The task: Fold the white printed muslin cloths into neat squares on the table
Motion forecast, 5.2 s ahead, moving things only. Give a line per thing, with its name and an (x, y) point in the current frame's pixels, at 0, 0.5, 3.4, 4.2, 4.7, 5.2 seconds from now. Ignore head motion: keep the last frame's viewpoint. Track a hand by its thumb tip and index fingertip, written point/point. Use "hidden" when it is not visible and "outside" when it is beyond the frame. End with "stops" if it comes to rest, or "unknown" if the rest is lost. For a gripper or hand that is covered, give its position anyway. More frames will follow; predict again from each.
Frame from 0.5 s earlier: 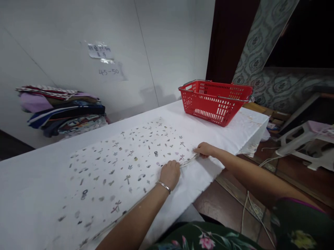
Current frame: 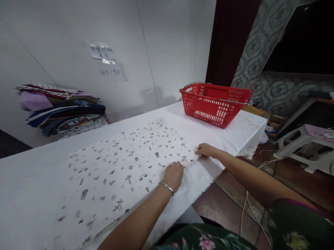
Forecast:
white printed muslin cloth: (125, 165) (125, 165) (135, 161) (132, 160) (133, 161) (137, 162)
right hand: (195, 153)/(197, 152) (197, 153)/(197, 151) (161, 135)/(162, 130) (153, 125)/(156, 121) stops

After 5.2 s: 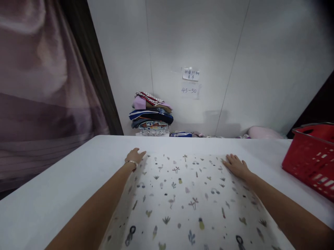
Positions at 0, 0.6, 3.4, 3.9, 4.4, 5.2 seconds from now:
white printed muslin cloth: (188, 199) (187, 197) (196, 240) (204, 247) (203, 244) outside
right hand: (223, 161)/(226, 155) (196, 162)/(197, 155) outside unknown

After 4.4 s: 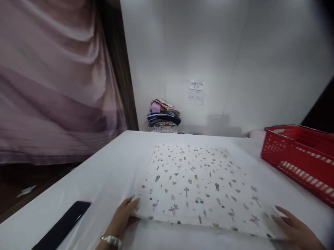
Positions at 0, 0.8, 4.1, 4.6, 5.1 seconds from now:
white printed muslin cloth: (194, 181) (194, 181) (224, 182) stops
left hand: (139, 198)/(138, 198) (139, 193)/(135, 191) (229, 139)/(228, 140) unknown
right hand: (273, 213)/(270, 204) (181, 218)/(175, 205) unknown

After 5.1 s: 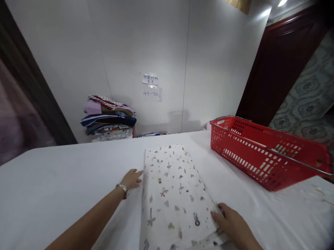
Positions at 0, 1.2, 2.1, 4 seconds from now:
white printed muslin cloth: (175, 191) (175, 195) (165, 208) (124, 191)
left hand: (144, 169)/(139, 168) outside/(153, 226) outside/(116, 242) (80, 169)/(73, 166)
right hand: (215, 212)/(216, 210) (218, 204)/(216, 197) (200, 242)/(204, 212) (157, 153)/(162, 152)

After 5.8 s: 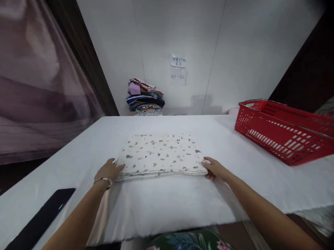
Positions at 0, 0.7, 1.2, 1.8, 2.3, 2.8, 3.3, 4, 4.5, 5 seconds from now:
left hand: (123, 164)/(114, 160) (199, 171)/(201, 160) (196, 154)/(198, 152) (200, 164)/(202, 163) (201, 165)/(201, 165) (200, 167)/(201, 166) (152, 169)/(155, 168) (115, 178)/(122, 172) (110, 182)/(119, 176) (112, 168)/(114, 167)
right hand: (201, 162)/(202, 160) (201, 156)/(206, 160) (201, 169)/(207, 172) (204, 166)/(207, 168) (205, 167)/(207, 164) (204, 164)/(204, 159) (205, 167)/(206, 160) (204, 168)/(206, 162) (204, 171)/(205, 163) (201, 162)/(203, 155)

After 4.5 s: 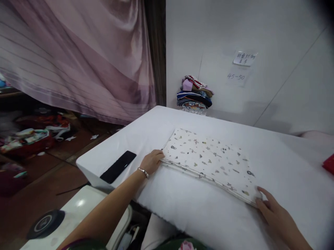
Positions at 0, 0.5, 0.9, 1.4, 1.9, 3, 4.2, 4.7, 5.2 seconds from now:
white printed muslin cloth: (208, 161) (204, 158) (201, 157) (199, 161) (199, 158) (200, 157) (208, 154) stops
left hand: (159, 160)/(165, 158) (162, 149)/(163, 149) (174, 133)/(169, 132) unknown
right hand: (256, 198)/(257, 189) (254, 185)/(256, 177) (242, 153)/(247, 151) (240, 146)/(243, 146) (241, 145)/(243, 142) (215, 143)/(215, 137) (219, 172)/(215, 170) (219, 173)/(215, 173) (221, 171)/(218, 174)

